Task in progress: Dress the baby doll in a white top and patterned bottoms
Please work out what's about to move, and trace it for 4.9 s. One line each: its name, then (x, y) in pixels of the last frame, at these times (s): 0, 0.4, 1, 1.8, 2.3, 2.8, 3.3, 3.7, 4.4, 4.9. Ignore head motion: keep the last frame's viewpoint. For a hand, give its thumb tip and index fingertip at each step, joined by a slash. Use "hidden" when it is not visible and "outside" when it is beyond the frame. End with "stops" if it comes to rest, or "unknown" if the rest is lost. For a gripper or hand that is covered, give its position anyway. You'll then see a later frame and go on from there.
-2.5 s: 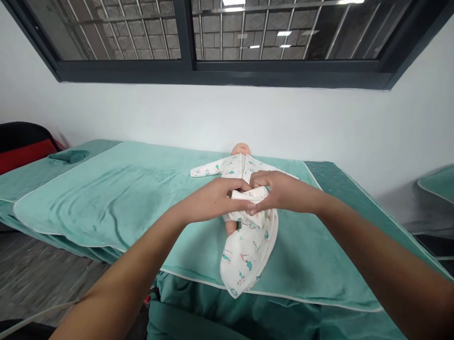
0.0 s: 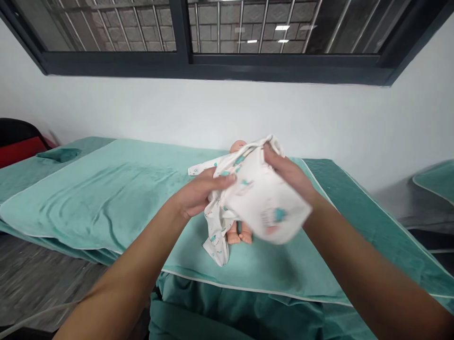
white patterned baby pants: (252, 194) (228, 196) (237, 208) (242, 247) (240, 234) (236, 222) (239, 219) (241, 216) stops

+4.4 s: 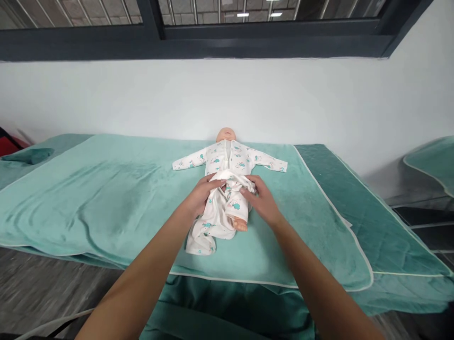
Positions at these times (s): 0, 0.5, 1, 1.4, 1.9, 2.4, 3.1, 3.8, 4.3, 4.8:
white patterned baby pants: (223, 210) (219, 211) (217, 215) (219, 210) (229, 212) (223, 219) (235, 232) (221, 227) (218, 219) (218, 213)
left hand: (228, 181)/(226, 180) (226, 188)/(227, 188) (224, 176)/(221, 182) (224, 184)/(225, 180) (233, 194)/(232, 190) (224, 197)/(225, 195) (226, 228)/(226, 220) (210, 219)/(210, 222) (207, 210)/(205, 204) (208, 199)/(207, 196)
right hand: (240, 188)/(241, 179) (230, 184)/(230, 186) (219, 197)/(218, 193) (221, 186)/(219, 185) (228, 186)/(223, 181) (222, 198)/(220, 192) (226, 209)/(223, 208) (222, 208)/(223, 208) (221, 202)/(224, 203) (221, 196)/(223, 198)

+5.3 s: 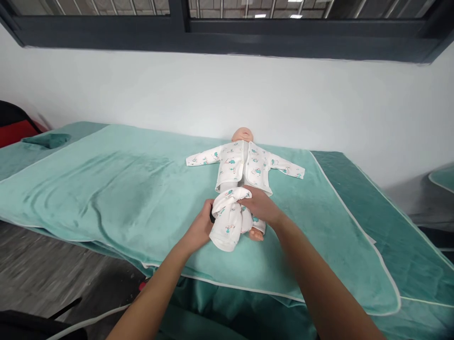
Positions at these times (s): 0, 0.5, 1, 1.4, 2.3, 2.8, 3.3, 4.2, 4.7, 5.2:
white patterned baby pants: (231, 217) (225, 220) (226, 226) (230, 224) (224, 218) (224, 222) (232, 223) (233, 214) stops
left hand: (225, 224)/(221, 207) (221, 208)/(216, 204) (214, 225)/(215, 231) (223, 226)/(225, 230) (224, 212)/(214, 207) (219, 216)/(215, 211) (216, 219)/(220, 219) (219, 203)/(219, 213) (213, 194)/(213, 204) (210, 196)/(211, 199)
right hand: (239, 199)/(240, 199) (232, 226)/(230, 212) (236, 214)/(234, 213) (237, 207)/(236, 208) (232, 238)/(225, 212) (238, 236)/(226, 217) (232, 210)/(227, 208) (235, 201)/(233, 200) (236, 213)/(232, 196) (235, 210)/(238, 211)

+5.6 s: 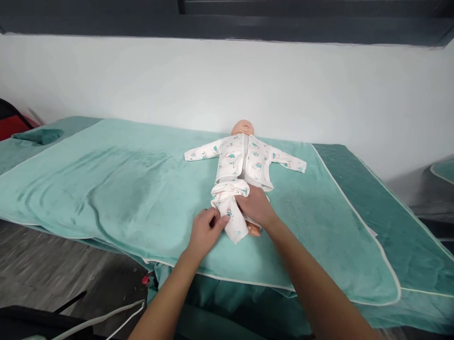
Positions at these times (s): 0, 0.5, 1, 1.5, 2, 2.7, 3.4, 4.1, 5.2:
left hand: (226, 212)/(218, 224) (219, 202)/(217, 211) (216, 188)/(212, 198) (222, 221)/(218, 223) (217, 216)/(215, 221) (211, 210)/(212, 213) (236, 179)/(237, 168) (188, 164)/(191, 169) (198, 170)/(198, 169)
right hand: (238, 194)/(236, 195) (234, 215)/(230, 202) (237, 202)/(236, 203) (238, 204)/(237, 203) (236, 204)/(233, 200) (232, 203)/(232, 200) (247, 178)/(253, 172) (307, 179)/(308, 184) (266, 201)/(263, 196)

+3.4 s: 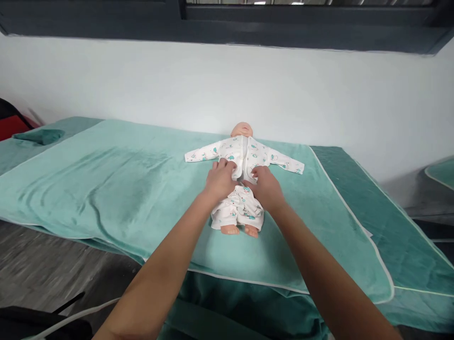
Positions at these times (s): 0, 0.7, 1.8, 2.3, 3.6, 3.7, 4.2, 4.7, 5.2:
left hand: (235, 180)/(236, 169) (188, 165)/(190, 169) (198, 171)/(198, 170) (209, 169)/(205, 170) (216, 185)/(215, 191) (214, 184)/(215, 189) (220, 198)/(221, 197) (218, 195)/(219, 202) (224, 202)/(227, 197)
right hand: (246, 179)/(252, 173) (304, 181)/(305, 185) (264, 201)/(261, 197) (292, 180)/(298, 176) (266, 188)/(267, 194) (267, 189)/(267, 195) (264, 208)/(263, 201) (264, 192)/(271, 193) (261, 174)/(266, 178)

